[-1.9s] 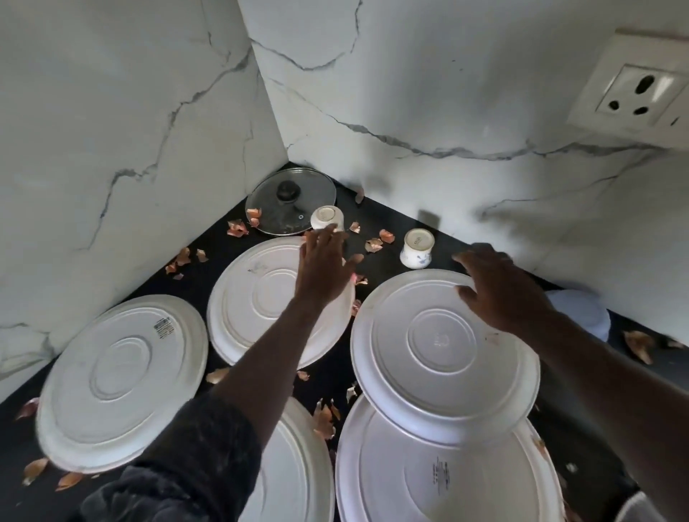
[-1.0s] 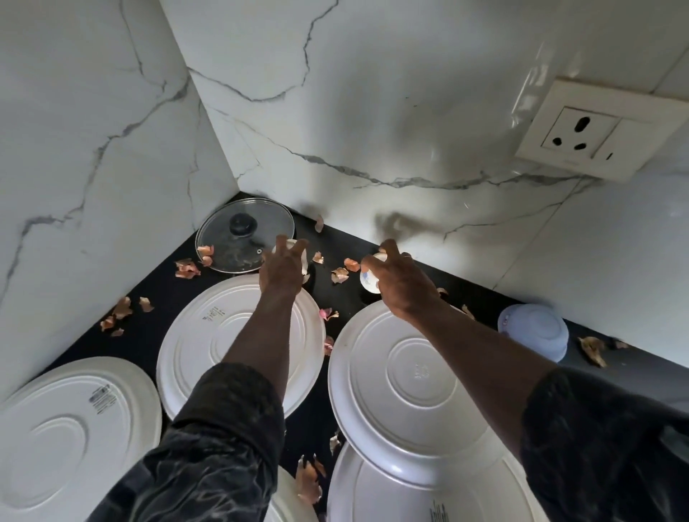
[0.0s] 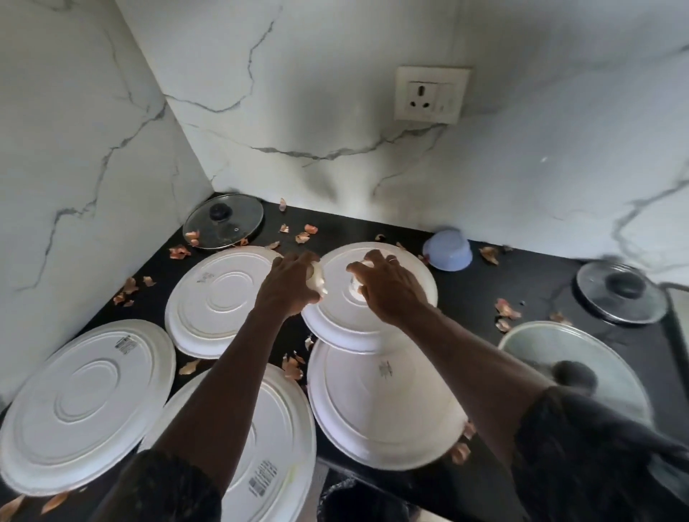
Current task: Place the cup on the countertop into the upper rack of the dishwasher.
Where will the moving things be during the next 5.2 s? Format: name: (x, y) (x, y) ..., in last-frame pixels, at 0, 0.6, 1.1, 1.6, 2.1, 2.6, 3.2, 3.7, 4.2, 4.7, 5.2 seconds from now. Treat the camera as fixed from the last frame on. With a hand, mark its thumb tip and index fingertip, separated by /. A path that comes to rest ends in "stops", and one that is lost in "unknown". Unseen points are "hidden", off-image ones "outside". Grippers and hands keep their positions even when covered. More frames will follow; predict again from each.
small white cup: (313, 279) (405, 372) (499, 400) (607, 464) outside outside outside outside outside outside outside
white cup with blue motif: (360, 284) (456, 381) (555, 430) outside outside outside outside outside outside outside outside
left hand: (317, 301)/(316, 262) (407, 397)/(408, 343) (485, 421)/(507, 368) (575, 468)/(627, 433) outside outside outside outside outside outside outside
right hand: (361, 286)/(348, 264) (457, 383)/(444, 351) (564, 439)/(548, 396) outside outside outside outside outside outside outside outside

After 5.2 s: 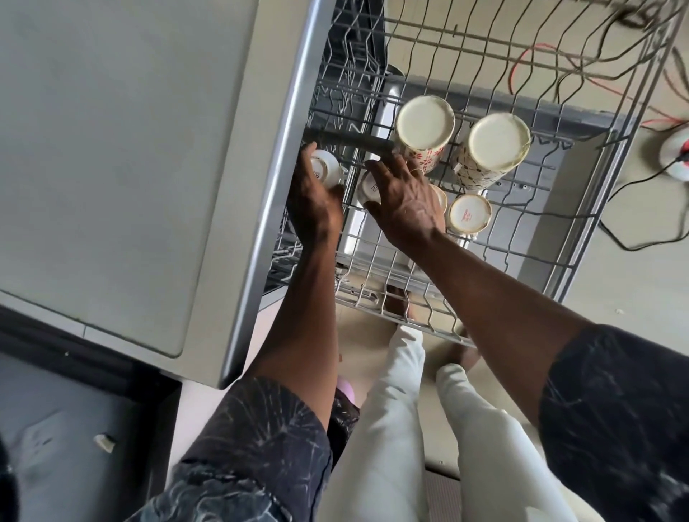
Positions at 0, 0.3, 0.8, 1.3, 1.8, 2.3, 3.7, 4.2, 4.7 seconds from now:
white cup with blue motif: (370, 187) (371, 189) (370, 188) (369, 188) (360, 186) (372, 193) (362, 193) (367, 187) (376, 210)
left hand: (340, 185)/(311, 144) (347, 184)/(318, 147) (332, 185)/(311, 144) (339, 179)/(304, 139) (337, 202)/(304, 169) (336, 206)/(321, 184) (355, 222)/(336, 198) (358, 209)/(344, 171) (364, 221)/(377, 195)
right hand: (367, 205)/(372, 161) (368, 204)/(373, 162) (369, 204)/(370, 165) (374, 199)/(370, 159) (377, 183)/(362, 158) (371, 198)/(383, 164) (427, 239)/(426, 212) (425, 210)/(413, 194) (388, 204)/(355, 179)

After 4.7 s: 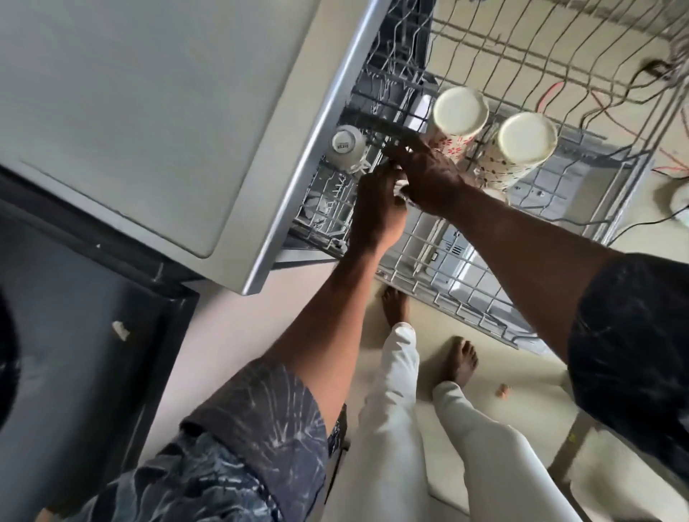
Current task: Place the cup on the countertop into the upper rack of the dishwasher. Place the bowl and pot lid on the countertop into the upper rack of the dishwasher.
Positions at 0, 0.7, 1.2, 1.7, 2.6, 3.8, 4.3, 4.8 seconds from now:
left hand: (387, 197)/(403, 174) (356, 179)/(357, 166) (362, 179)/(358, 164) (364, 187)/(360, 170) (458, 251)/(428, 201) outside outside outside
right hand: (411, 186)/(384, 156) (408, 192)/(390, 150) (428, 187)/(399, 152) (432, 193)/(405, 150) (517, 265)/(526, 210) outside outside outside

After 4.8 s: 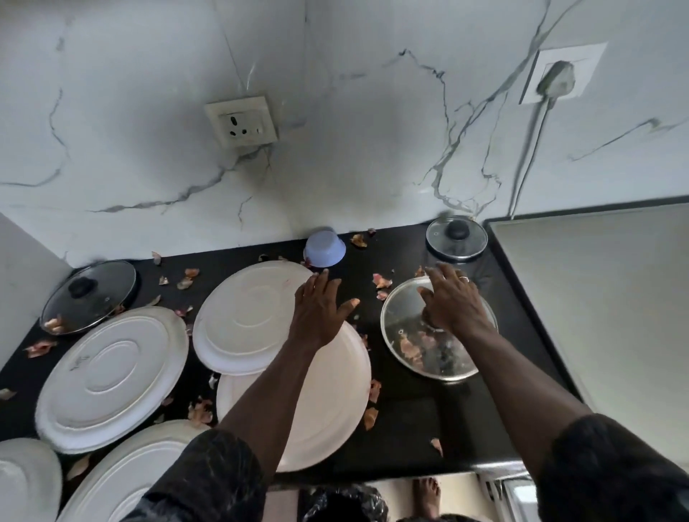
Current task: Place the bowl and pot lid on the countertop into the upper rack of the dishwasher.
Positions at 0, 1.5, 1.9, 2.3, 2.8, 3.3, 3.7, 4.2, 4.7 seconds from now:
small blue bowl: (324, 248) (337, 242) (349, 254) (349, 289) (370, 333) (498, 405) outside outside outside
small glass pot lid with black knob: (456, 237) (453, 239) (454, 241) (452, 264) (460, 339) (609, 460) outside outside outside
left hand: (353, 297)/(337, 282) (347, 252)/(329, 223) (360, 264)/(341, 232) (359, 302)/(344, 262) (381, 349)/(365, 301) (501, 432)/(500, 364) outside outside outside
right hand: (421, 290)/(426, 271) (460, 239)/(450, 229) (465, 242)/(448, 227) (461, 269)/(449, 247) (461, 361)/(459, 328) (614, 496)/(617, 459) outside outside outside

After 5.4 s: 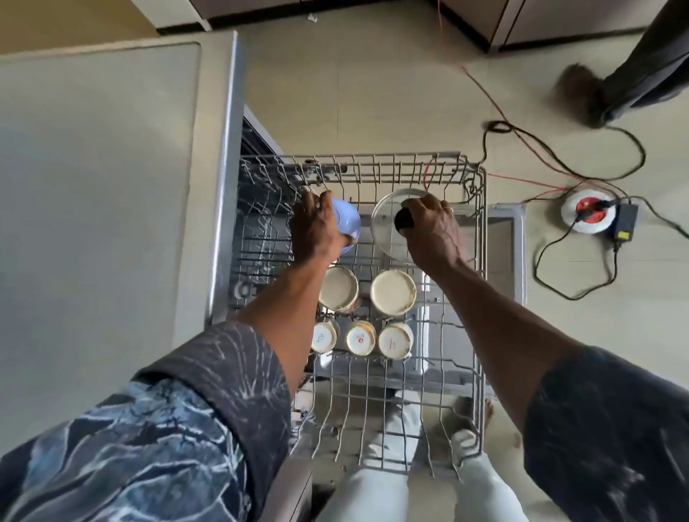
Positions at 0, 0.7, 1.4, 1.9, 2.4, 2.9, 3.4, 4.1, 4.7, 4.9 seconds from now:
upper dishwasher wire rack: (361, 301) (361, 301) (361, 301) (361, 301) (361, 301) (361, 301) (361, 301) (361, 301) (346, 288) (346, 291)
left hand: (352, 240)/(326, 192) (354, 246)/(331, 200) (352, 248)/(328, 200) (349, 239)/(318, 212) (454, 395)/(412, 382) (495, 410)/(448, 398) (479, 386)/(439, 395) (478, 388)/(480, 384) (473, 381)/(470, 383) (473, 383)/(472, 386)
right hand: (406, 226)/(407, 213) (402, 229)/(408, 210) (400, 239)/(407, 209) (429, 254)/(421, 225) (501, 353)/(473, 321) (489, 344)/(455, 318) (493, 278)/(474, 253) (491, 237)/(488, 204) (472, 240)/(472, 204) (476, 238)/(472, 203)

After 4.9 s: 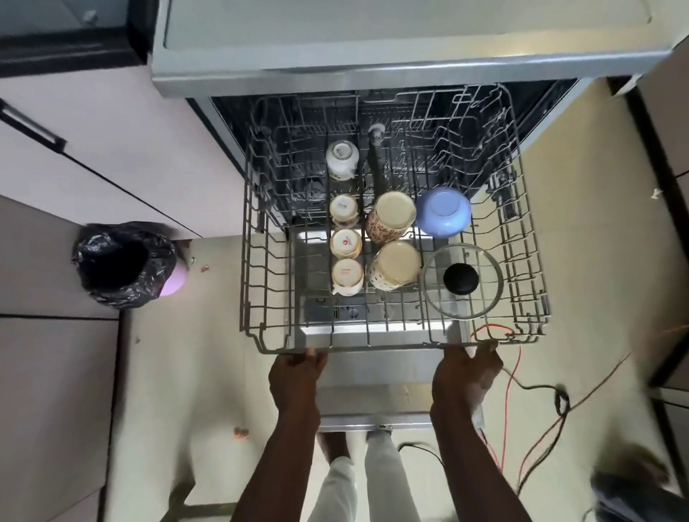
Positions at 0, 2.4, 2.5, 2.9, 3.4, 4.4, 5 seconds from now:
upper dishwasher wire rack: (390, 224) (380, 130) (379, 128) (379, 122) (377, 116) (377, 132) (377, 132)
lower dishwasher wire rack: hidden (379, 188) (379, 188) (379, 188) (379, 188) (372, 184) (373, 201)
right hand: (460, 345)/(496, 341) (453, 168)/(448, 162) (454, 170)/(449, 162) (452, 163)/(451, 157) (452, 159)/(453, 154) (393, 208)/(385, 186) (393, 242)/(388, 217)

